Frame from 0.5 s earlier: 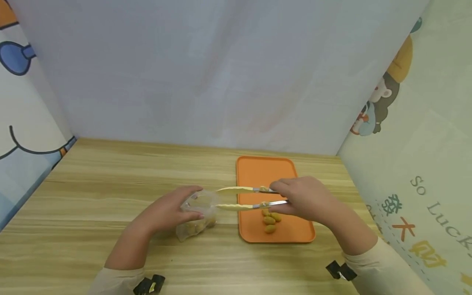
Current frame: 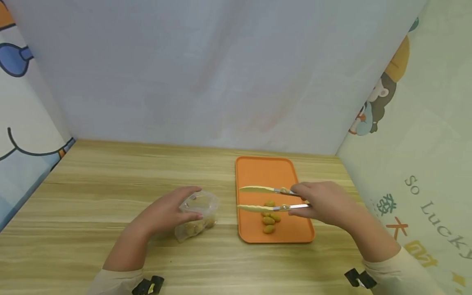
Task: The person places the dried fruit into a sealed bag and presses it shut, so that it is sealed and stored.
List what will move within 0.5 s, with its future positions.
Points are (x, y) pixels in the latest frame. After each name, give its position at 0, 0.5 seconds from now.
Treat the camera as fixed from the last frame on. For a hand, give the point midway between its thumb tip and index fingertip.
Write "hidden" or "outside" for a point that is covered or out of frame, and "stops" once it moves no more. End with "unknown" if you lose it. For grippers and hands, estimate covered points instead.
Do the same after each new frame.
yellow-tipped metal tongs: (278, 200) (298, 206)
right hand: (287, 205) (303, 210)

